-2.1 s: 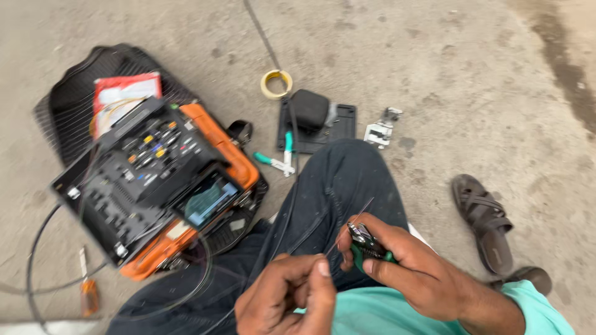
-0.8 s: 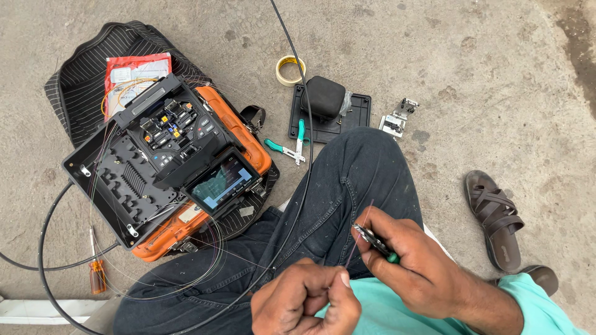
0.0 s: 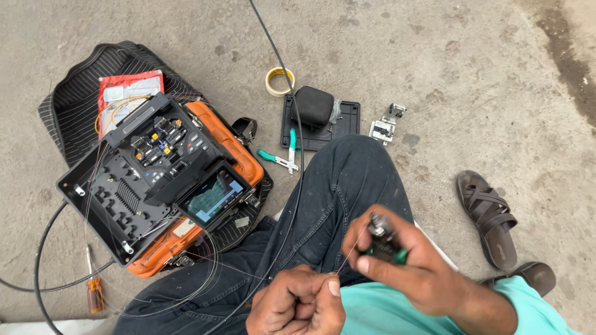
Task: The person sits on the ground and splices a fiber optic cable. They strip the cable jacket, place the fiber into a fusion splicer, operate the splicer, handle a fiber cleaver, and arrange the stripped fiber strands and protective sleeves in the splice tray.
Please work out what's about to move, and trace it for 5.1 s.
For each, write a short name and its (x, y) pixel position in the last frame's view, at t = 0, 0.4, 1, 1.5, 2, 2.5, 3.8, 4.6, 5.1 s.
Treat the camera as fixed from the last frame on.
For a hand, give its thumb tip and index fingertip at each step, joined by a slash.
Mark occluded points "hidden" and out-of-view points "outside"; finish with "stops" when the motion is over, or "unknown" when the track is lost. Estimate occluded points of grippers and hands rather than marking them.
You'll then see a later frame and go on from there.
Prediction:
green-handled fiber stripper: (383, 239) (371, 247) (370, 249) (397, 212) (429, 228) (429, 171) hidden hidden hidden
silver fiber cleaver: (386, 125) (386, 125) (386, 125) (386, 125) (386, 125) (386, 125) (373, 182) (311, 261) (314, 262)
thin optical fiber strand: (346, 261) (344, 258) (344, 256) (351, 272) (359, 272) (351, 257) (320, 249) (311, 281) (315, 279)
left hand: (334, 275)/(325, 284) (338, 275)/(326, 282) (338, 273)/(327, 281) (338, 283)/(330, 291) (345, 283)/(337, 289) (332, 275)/(326, 273) (299, 267)/(293, 268) (306, 295)/(298, 289) (311, 295)/(307, 290)
right hand: (364, 259)/(369, 248) (353, 264)/(353, 256) (341, 261)/(362, 257) (355, 234)/(379, 221) (372, 261)/(409, 234) (406, 174)/(423, 161) (394, 202)/(374, 152) (340, 291)/(310, 227) (339, 288)/(314, 233)

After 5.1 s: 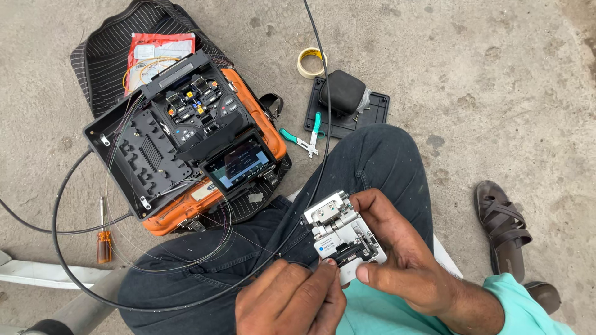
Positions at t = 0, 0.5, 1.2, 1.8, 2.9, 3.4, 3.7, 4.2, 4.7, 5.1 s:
silver fiber cleaver: (344, 239) (348, 237) (346, 237) (346, 236) (365, 219) (361, 224) (371, 224) (387, 194) (438, 164) (442, 128)
thin optical fiber strand: (339, 257) (331, 262) (335, 258) (334, 256) hidden hidden hidden (368, 222) (361, 220) (233, 217)
left hand: (333, 272)/(331, 265) (335, 273)/(320, 257) (331, 264)/(326, 276) (327, 267)/(318, 245) (380, 295)/(358, 236) (374, 251)/(354, 219) (381, 252)/(361, 200) (361, 231)/(346, 202) (339, 221)/(334, 225) (222, 227)/(221, 224)
right hand: (363, 269)/(341, 213) (360, 251)/(346, 211) (369, 275)/(345, 207) (366, 270)/(344, 207) (360, 254)/(357, 190) (378, 278)/(361, 181) (360, 260)/(361, 177) (403, 235)/(377, 169) (441, 204)/(434, 148) (416, 132)/(444, 118)

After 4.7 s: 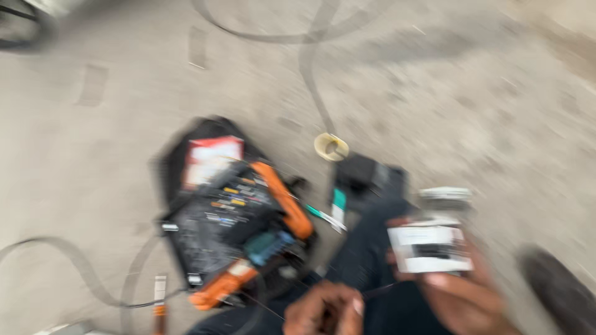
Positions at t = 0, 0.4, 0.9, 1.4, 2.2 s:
silver fiber cleaver: (432, 237) (455, 196) (445, 210) hidden hidden
thin optical fiber strand: (372, 292) (260, 290) (214, 219) (221, 213) (220, 211)
left hand: (352, 294)/(349, 298) (250, 300)/(250, 296) (210, 226)/(209, 222) (217, 221)/(215, 215) (216, 219)/(213, 213)
right hand: (441, 276)/(429, 222) (430, 201)/(456, 186) (434, 187)/(443, 188) (208, 161)/(206, 162) (214, 175)/(217, 175)

